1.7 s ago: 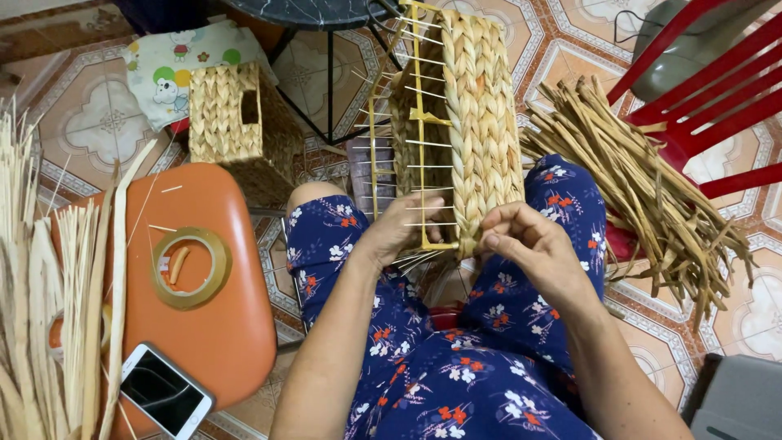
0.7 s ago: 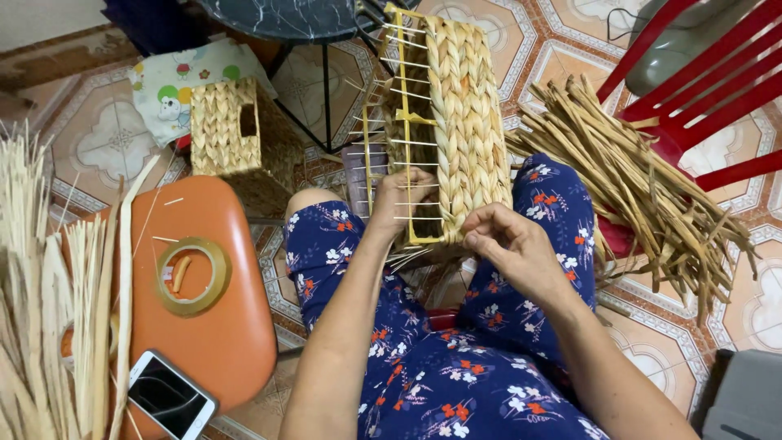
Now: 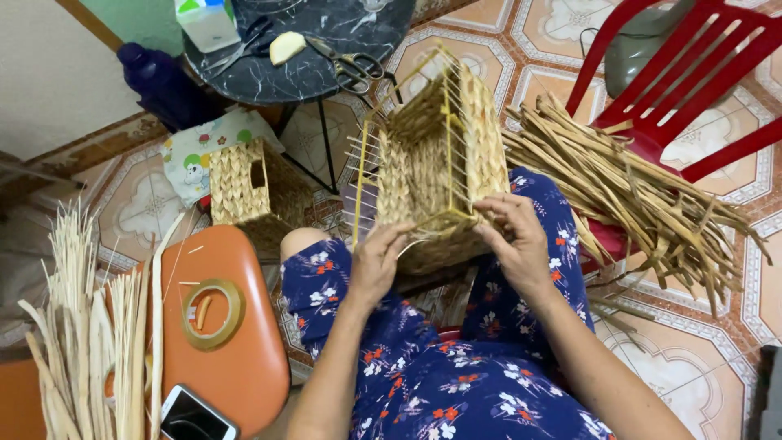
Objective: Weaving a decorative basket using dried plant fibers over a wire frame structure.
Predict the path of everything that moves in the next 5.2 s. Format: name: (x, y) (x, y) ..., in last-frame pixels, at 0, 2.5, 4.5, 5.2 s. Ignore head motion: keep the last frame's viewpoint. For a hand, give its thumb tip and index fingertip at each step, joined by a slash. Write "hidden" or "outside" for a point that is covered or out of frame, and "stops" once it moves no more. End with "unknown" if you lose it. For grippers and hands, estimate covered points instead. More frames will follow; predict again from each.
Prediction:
partly woven basket on yellow wire frame: (434, 165) (389, 219) hidden (425, 294)
left hand: (404, 238)/(413, 228) (350, 230)/(367, 223) unknown

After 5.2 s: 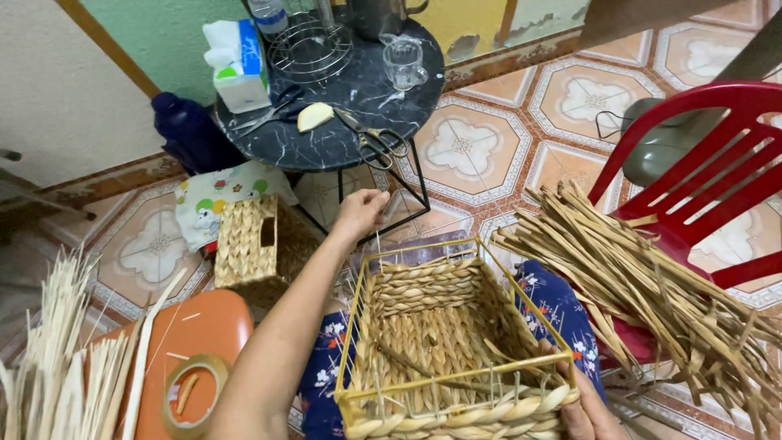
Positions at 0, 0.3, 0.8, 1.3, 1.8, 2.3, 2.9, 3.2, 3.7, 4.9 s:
partly woven basket on yellow wire frame: (450, 354) (453, 356) (454, 381) (480, 422) (480, 422) (480, 422) outside outside outside outside
large metal scissors: (368, 137) (368, 137) (365, 159) (290, 351) outside outside outside outside outside outside
left hand: (388, 198)/(385, 196) (380, 166)/(388, 175) (352, 178)/(355, 183) outside outside outside outside/(516, 437) outside/(513, 439) (423, 437)/(407, 399) (413, 414)/(407, 411)
right hand: (566, 401)/(559, 359) (577, 384)/(558, 365) (576, 417)/(567, 372) outside/(671, 428) outside outside outside outside/(584, 431) outside outside

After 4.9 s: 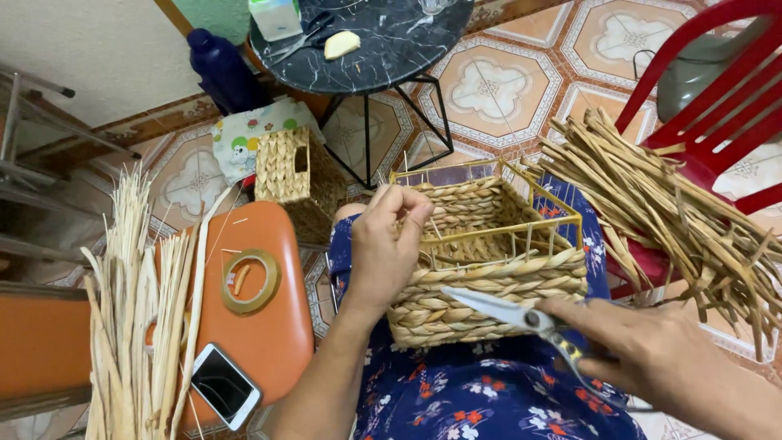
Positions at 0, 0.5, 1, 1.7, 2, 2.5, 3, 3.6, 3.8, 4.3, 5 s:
large metal scissors: (547, 328) (545, 296) (519, 286) (513, 319) (617, 300) (601, 278) (579, 274) (500, 310) (434, 313) (255, 293) (233, 306)
left hand: (433, 214)/(428, 216) (423, 253)/(425, 229) (419, 262)/(416, 242) (408, 225)/(403, 219) (467, 224)/(472, 193) (538, 237)/(529, 227) (524, 239)/(516, 230) (536, 334)/(510, 277) (447, 311)/(459, 293) (257, 282)/(246, 275) (258, 280)/(253, 270)
right hand: (585, 367)/(548, 299) (571, 338)/(544, 263) (550, 326)/(518, 262) (558, 359)/(516, 287) (639, 349)/(619, 271) (621, 323)/(610, 251) (609, 321)/(587, 252) (522, 348)/(522, 276) (488, 377)/(480, 304) (503, 317)/(492, 277) (489, 316)/(461, 272)

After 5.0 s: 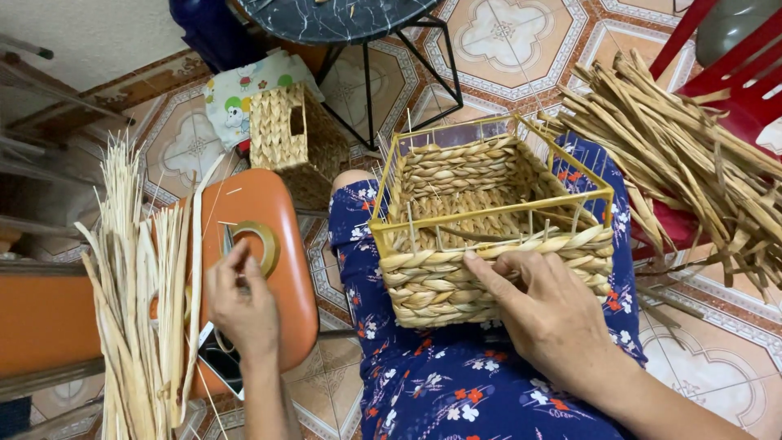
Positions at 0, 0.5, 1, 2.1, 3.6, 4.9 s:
partly woven basket on yellow wire frame: (495, 226) (494, 228) (507, 232) (524, 190) (475, 196) (458, 211)
left hand: (252, 263)/(246, 252) (439, 283)/(437, 252) (438, 281)/(440, 254) (511, 232)/(506, 216) (459, 249)/(456, 238) (444, 265)/(439, 257)
right hand: (502, 302)/(470, 257) (503, 304)/(471, 251) (535, 305)/(513, 256) (549, 280)/(537, 239) (672, 137)/(675, 132) (747, 53)/(737, 53)

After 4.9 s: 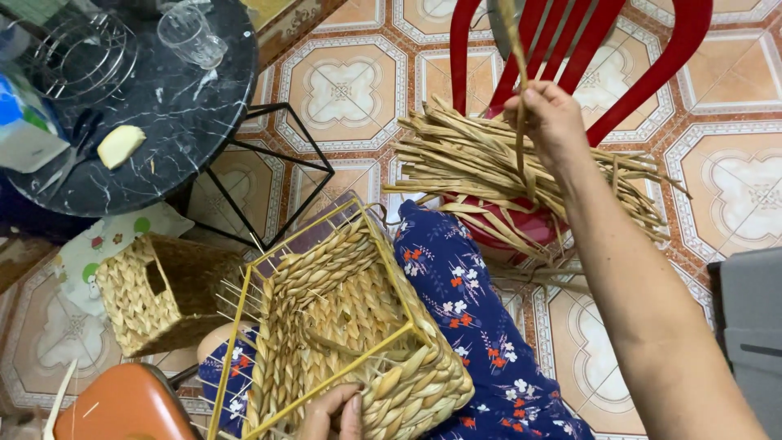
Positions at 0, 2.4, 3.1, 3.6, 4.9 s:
partly woven basket on yellow wire frame: (345, 336) (343, 383) stops
single dried fiber strand: (522, 122) outside outside outside hidden
left hand: (356, 397)/(348, 389) outside outside outside unknown

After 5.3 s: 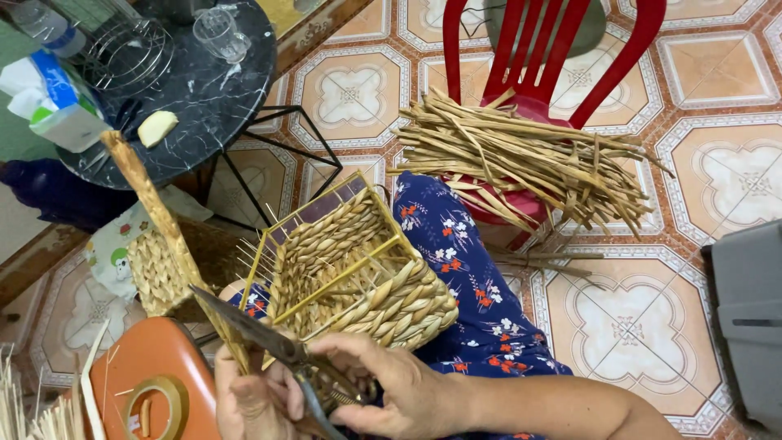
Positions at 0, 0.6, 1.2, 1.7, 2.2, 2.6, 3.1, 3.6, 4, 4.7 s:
large metal scissors: (297, 361) (314, 387) (286, 415) (299, 397) (309, 387) (330, 370) (349, 357) (338, 424) (293, 410) (490, 126)
single dried fiber strand: (226, 330) (252, 349) (287, 357) (306, 346) (320, 347) (343, 379) (75, 364) (57, 432) outside (132, 408)
left hand: (256, 365)/(263, 337) (256, 358)/(255, 331) (295, 369)/(238, 318) (313, 358)/(243, 305) (327, 358)/(269, 298) (339, 360)/(287, 292) outside outside outside outside
right hand: (339, 427)/(318, 353) (371, 413)/(348, 331) (359, 403)/(340, 332) (369, 392)/(351, 327) (377, 389)/(362, 324) (390, 371)/(375, 310) (425, 344)/(405, 288) (397, 411)/(371, 369) (377, 383)/(348, 358) (491, 153)/(507, 119)

